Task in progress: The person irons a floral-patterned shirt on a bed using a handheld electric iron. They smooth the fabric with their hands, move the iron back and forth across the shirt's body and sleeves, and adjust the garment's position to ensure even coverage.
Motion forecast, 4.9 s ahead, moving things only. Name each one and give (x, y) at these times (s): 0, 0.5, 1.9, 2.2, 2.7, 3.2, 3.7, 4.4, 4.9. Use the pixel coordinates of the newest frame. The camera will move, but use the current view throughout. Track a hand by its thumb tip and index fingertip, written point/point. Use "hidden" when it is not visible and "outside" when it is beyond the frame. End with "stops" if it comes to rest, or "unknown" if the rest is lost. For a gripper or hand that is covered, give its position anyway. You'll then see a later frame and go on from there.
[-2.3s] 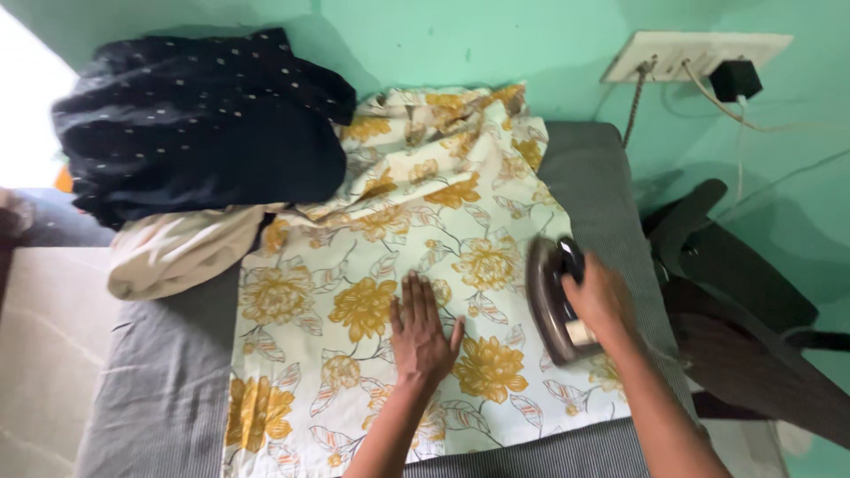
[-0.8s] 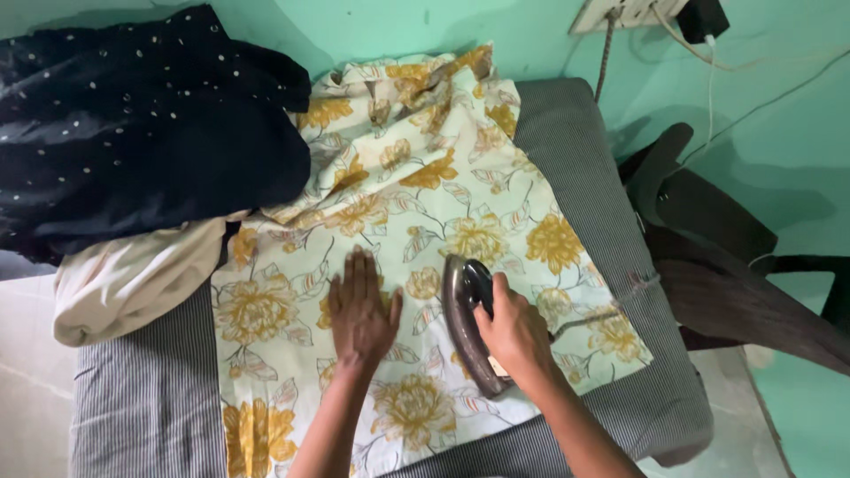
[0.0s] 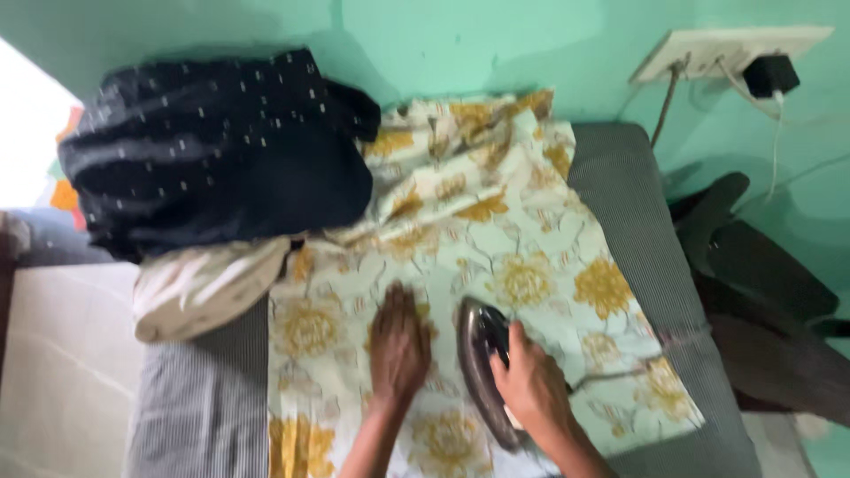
electric iron: (491, 369) (461, 256) (552, 375) (533, 247) (592, 352) (575, 247) (607, 375) (569, 332) (534, 289)
left hand: (422, 327)/(407, 292) (408, 307)/(399, 271) (481, 298)/(453, 259) (482, 294)/(451, 256) (495, 309)/(450, 259) (491, 308)/(451, 260) (482, 309)/(443, 261) (462, 304)/(421, 254) (442, 299)/(413, 255)
right hand: (494, 350)/(516, 316) (457, 232)/(478, 207) (562, 362)/(584, 340) (538, 222)/(559, 208) (607, 337)/(631, 326) (584, 221)/(610, 198) (617, 356)/(644, 345) (577, 315)/(596, 287) (532, 267)/(548, 246)

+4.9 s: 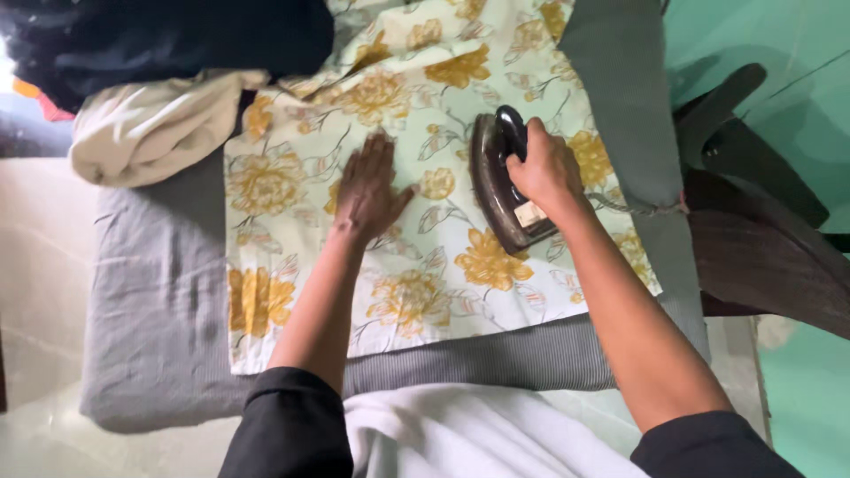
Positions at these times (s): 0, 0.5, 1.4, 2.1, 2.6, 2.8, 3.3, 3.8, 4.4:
electric iron: (510, 181) (433, 235) (306, 182) (285, 240) (265, 265) (315, 307) (300, 334) (424, 318) (329, 319)
left hand: (413, 188)/(385, 139) (319, 198)/(290, 165) (245, 188)/(240, 175) (161, 187)/(168, 182) (149, 144)/(171, 133) (268, 183)/(286, 171) (313, 202)/(322, 188) (289, 223)/(264, 177) (233, 182)/(260, 174)
right hand: (510, 155)/(530, 134) (433, 215)/(444, 183) (301, 166)/(307, 140) (278, 230)/(276, 204) (246, 258)/(258, 249) (327, 326)/(309, 300) (296, 355)/(291, 331) (442, 341)/(419, 302) (330, 337)/(321, 303)

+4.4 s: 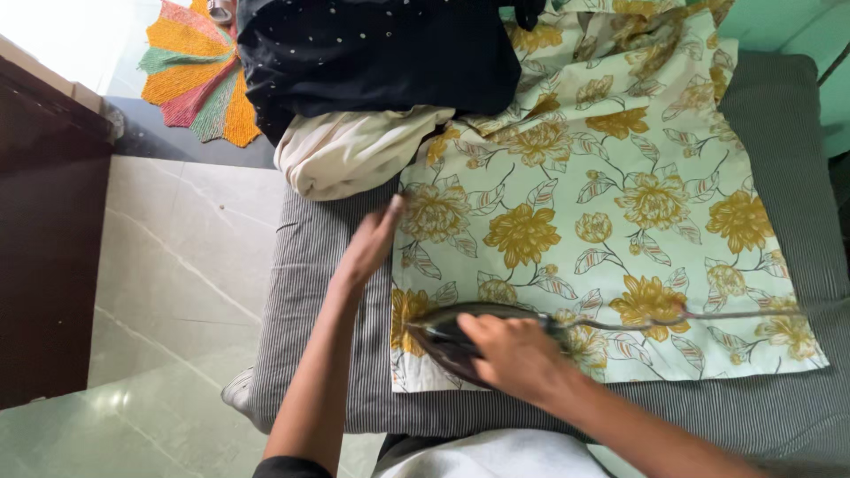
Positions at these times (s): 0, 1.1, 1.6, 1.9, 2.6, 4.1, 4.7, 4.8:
electric iron: (478, 343) (400, 215) (394, 251) (419, 188) (425, 262) (761, 257) outside outside
left hand: (399, 204)/(409, 197) (333, 195)/(369, 193) (360, 211)/(372, 204) (372, 196)/(380, 186) (385, 145)/(397, 148) (548, 257)/(520, 214) (503, 255)/(488, 225) (466, 247)/(450, 210)
right hand: (478, 361)/(470, 326) (422, 197)/(443, 200) (419, 243)/(440, 233) (427, 162)/(457, 152) (410, 231)/(435, 207) (722, 274)/(743, 272) (819, 124)/(834, 122) (824, 152)/outside

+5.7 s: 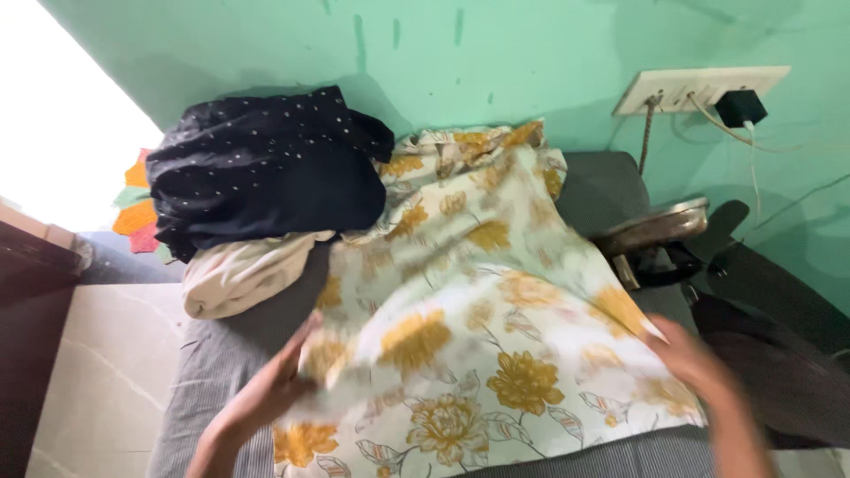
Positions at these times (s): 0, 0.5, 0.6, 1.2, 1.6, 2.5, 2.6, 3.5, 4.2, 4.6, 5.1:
white shirt with yellow flowers: (471, 305) (460, 320) (454, 319) (500, 366) (500, 365) (507, 407) (507, 403) (421, 76) (453, 270) (467, 295) (470, 309)
left hand: (311, 362)/(301, 305) (340, 328)/(313, 306) (342, 327)/(320, 295) (342, 375)/(336, 353) (415, 316)/(395, 287) (393, 431)/(391, 405) (394, 434)/(391, 416) unknown
right hand: (645, 338)/(638, 327) (585, 323)/(598, 300) (552, 299)/(575, 269) (641, 399)/(641, 368) (534, 277)/(536, 259) (634, 420)/(607, 364) (636, 418)/(614, 363) (601, 126)/(614, 20) (551, 325)/(575, 297) (673, 381)/(691, 359) (527, 251)/(559, 238)

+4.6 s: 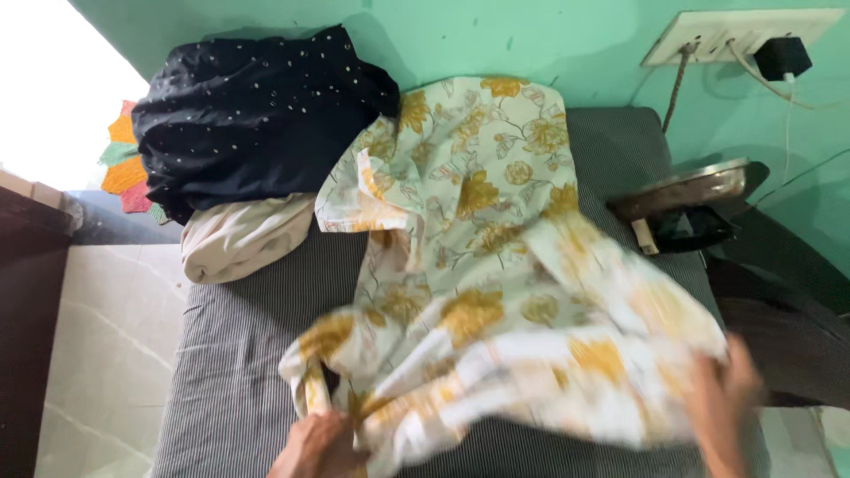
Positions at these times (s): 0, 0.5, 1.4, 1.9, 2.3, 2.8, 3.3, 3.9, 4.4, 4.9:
white shirt with yellow flowers: (478, 272) (479, 285) (490, 250) (481, 242) (478, 240) (487, 247) (476, 264) (482, 265) stops
left hand: (360, 437)/(347, 421) (398, 235)/(374, 236) (353, 270)/(296, 252) (262, 327)/(221, 329) (396, 372)/(402, 355) (419, 393)/(410, 371) (415, 419)/(388, 405) (416, 421)/(408, 403) (417, 450)/(415, 422) (423, 442)/(414, 416)
right hand: (689, 358)/(707, 336) (540, 227)/(573, 212) (616, 278)/(655, 266) (682, 329)/(729, 333) (572, 395)/(569, 368) (563, 427)/(564, 417) (543, 426)/(544, 419) (486, 457)/(485, 422) (490, 447)/(494, 440) (493, 442)/(502, 438)

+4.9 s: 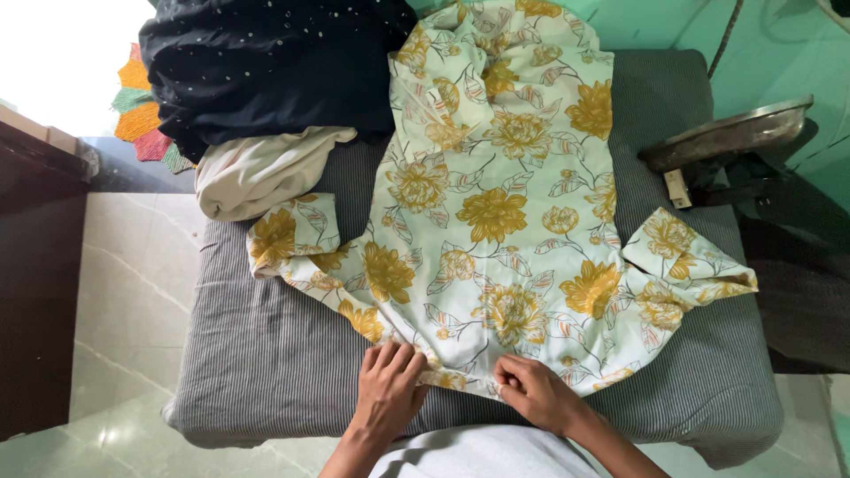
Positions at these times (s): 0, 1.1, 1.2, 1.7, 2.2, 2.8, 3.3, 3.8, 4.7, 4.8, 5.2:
electric iron: (728, 150) (728, 150) (728, 150) (728, 150) (728, 150) (728, 150) (670, 148) (486, 234) (465, 206) (463, 175) (441, 293)
white shirt with yellow flowers: (499, 215) (501, 215) (498, 214) (509, 195) stops
left hand: (431, 387)/(422, 361) (364, 334)/(318, 334) (395, 345)/(359, 348) (396, 372)/(389, 364) (433, 248)/(411, 214) (522, 241)/(506, 196) (435, 234)/(403, 197) (405, 232)/(406, 201) (395, 239)/(400, 208) (393, 235)/(397, 205) (388, 232)/(389, 208)
right hand: (502, 389)/(511, 385) (694, 304)/(750, 312) (680, 308)/(729, 314) (707, 305)/(742, 296) (564, 209)/(586, 172) (705, 218)/(744, 208) (663, 132)/(673, 130) (481, 208)/(501, 206) (469, 180)/(494, 176) (465, 145)/(491, 139) (444, 261)/(468, 243)

